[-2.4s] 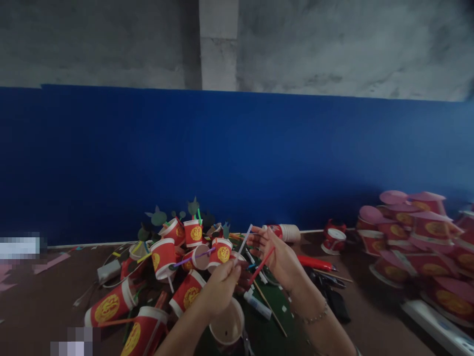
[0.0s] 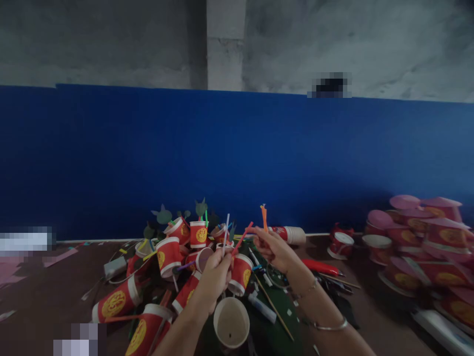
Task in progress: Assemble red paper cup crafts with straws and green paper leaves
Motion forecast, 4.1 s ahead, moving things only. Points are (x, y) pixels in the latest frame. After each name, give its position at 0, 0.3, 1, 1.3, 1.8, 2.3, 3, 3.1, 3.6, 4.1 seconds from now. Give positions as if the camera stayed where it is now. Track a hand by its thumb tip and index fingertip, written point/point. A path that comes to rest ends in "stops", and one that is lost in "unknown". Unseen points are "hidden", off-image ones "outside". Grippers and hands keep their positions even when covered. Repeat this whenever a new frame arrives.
bunch of orange and pale plastic straws: (238, 242) (251, 237) (242, 244) (242, 245) (238, 252) (216, 240) (215, 239) (216, 240) (219, 238) (231, 278)
left hand: (237, 251)/(235, 255) (237, 250)/(236, 250) (234, 247)/(236, 248) (238, 250)/(238, 250) (241, 251)/(240, 249) (228, 241)/(222, 239) (225, 250)/(224, 242) (224, 250)/(225, 244) (225, 243)/(227, 247) unknown
right hand: (254, 228)/(247, 233) (259, 218)/(258, 224) (249, 247)/(248, 254) (247, 248)/(244, 248) (235, 259)/(234, 258) (242, 253)/(241, 266) (244, 252)/(242, 254) (243, 252)/(241, 253) (251, 247)/(247, 245) (233, 278)/(214, 271)

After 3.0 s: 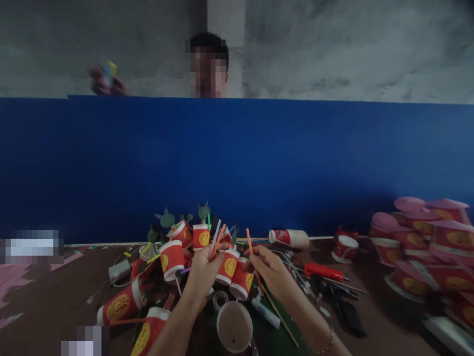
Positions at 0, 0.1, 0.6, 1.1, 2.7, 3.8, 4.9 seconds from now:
bunch of orange and pale plastic straws: (218, 242) (219, 243) (222, 241) (233, 281) (241, 293) (244, 301) (255, 282)
right hand: (246, 254)/(244, 257) (245, 255)/(243, 256) (254, 249)/(250, 247) (236, 281)/(217, 273) (249, 255)/(245, 250) (250, 256)/(249, 262) (261, 245)/(261, 253)

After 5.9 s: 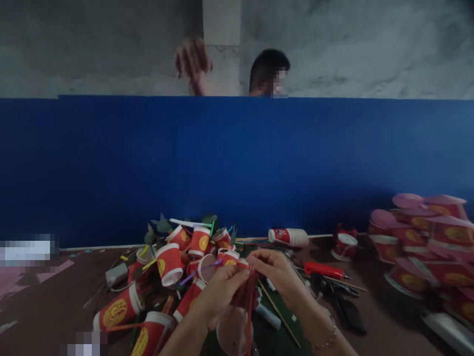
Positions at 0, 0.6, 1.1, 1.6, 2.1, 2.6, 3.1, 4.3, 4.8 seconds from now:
bunch of orange and pale plastic straws: (249, 297) (239, 299) (242, 300) (239, 294) (210, 259) (207, 255) (188, 254) (205, 263) (232, 295)
left hand: (256, 269)/(254, 285) (256, 269)/(259, 283) (258, 273)/(264, 284) (251, 264)/(250, 276) (223, 247)/(221, 256) (219, 245)/(216, 253) (199, 234)/(197, 241) (218, 242)/(218, 246) (248, 269)/(244, 277)
right hand: (246, 257)/(247, 266) (244, 256)/(240, 256) (246, 256)/(239, 255) (251, 248)/(240, 245) (253, 275)/(255, 288) (256, 280)/(254, 281) (232, 234)/(228, 236) unknown

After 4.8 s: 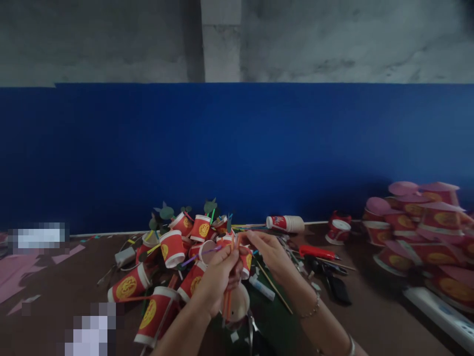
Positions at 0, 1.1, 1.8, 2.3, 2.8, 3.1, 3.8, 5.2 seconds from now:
bunch of orange and pale plastic straws: (230, 271) (204, 253) (211, 247) (208, 243) (213, 237) (218, 244) (217, 244) (212, 244)
small roll of clear tape: (220, 277) (220, 277) (220, 277) (223, 272) (230, 254) (233, 250) stops
red paper cup with yellow emblem: (244, 262) (243, 257) (233, 243) stops
left hand: (245, 248)/(241, 256) (219, 234)/(218, 241) (222, 244)/(220, 250) (219, 236)/(216, 244) (227, 240)/(224, 238) (234, 247)/(235, 240) (231, 247)/(233, 243) (229, 240)/(231, 236)
right hand: (247, 232)/(238, 239) (249, 273)/(249, 253) (243, 255)/(235, 243) (228, 283)/(222, 282) (236, 253)/(236, 256) (235, 253)/(239, 259) (235, 259)/(236, 256) (239, 254)/(235, 260)

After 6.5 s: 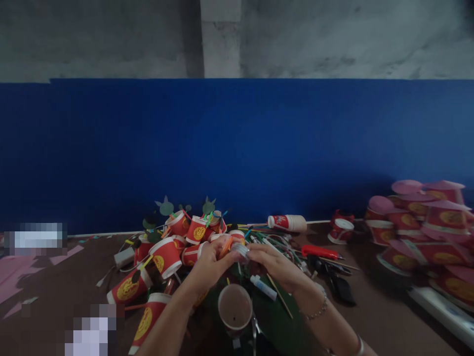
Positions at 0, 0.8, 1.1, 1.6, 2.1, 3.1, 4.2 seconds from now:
small roll of clear tape: (242, 252) (244, 254) (246, 257) (246, 258) (244, 251) (244, 257) (242, 263)
left hand: (241, 251)/(241, 249) (242, 255)/(238, 254) (244, 259)/(242, 258) (244, 260)/(243, 257) (243, 250)/(239, 247) (244, 257)/(237, 257) (238, 266)/(234, 271)
right hand: (246, 254)/(247, 265) (247, 255)/(249, 264) (253, 260)/(251, 268) (254, 261)/(254, 269) (247, 262)/(244, 259) (254, 259)/(249, 266) (246, 266)/(252, 274)

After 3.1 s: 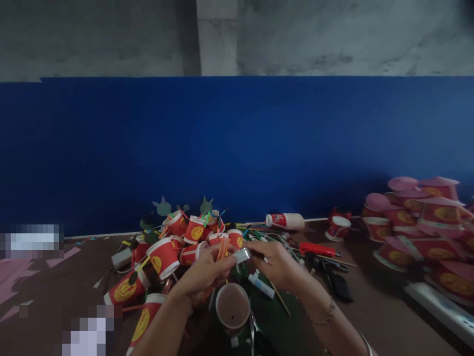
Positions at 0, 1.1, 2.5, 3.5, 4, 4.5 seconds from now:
bunch of orange and pale plastic straws: (221, 255) (220, 257) (219, 258) (219, 255) (217, 248) (214, 248)
small roll of clear tape: (241, 256) (239, 262) (240, 261) (238, 267) (240, 258) (241, 256)
left hand: (240, 257)/(234, 256) (235, 265)/(231, 270) (240, 262)/(234, 266) (237, 262)/(232, 257) (236, 253)/(231, 259) (235, 251)/(230, 250)
right hand: (251, 258)/(246, 265) (243, 265)/(249, 273) (248, 262)/(252, 273) (239, 274)/(245, 272) (239, 263)/(245, 262) (240, 261)/(246, 260)

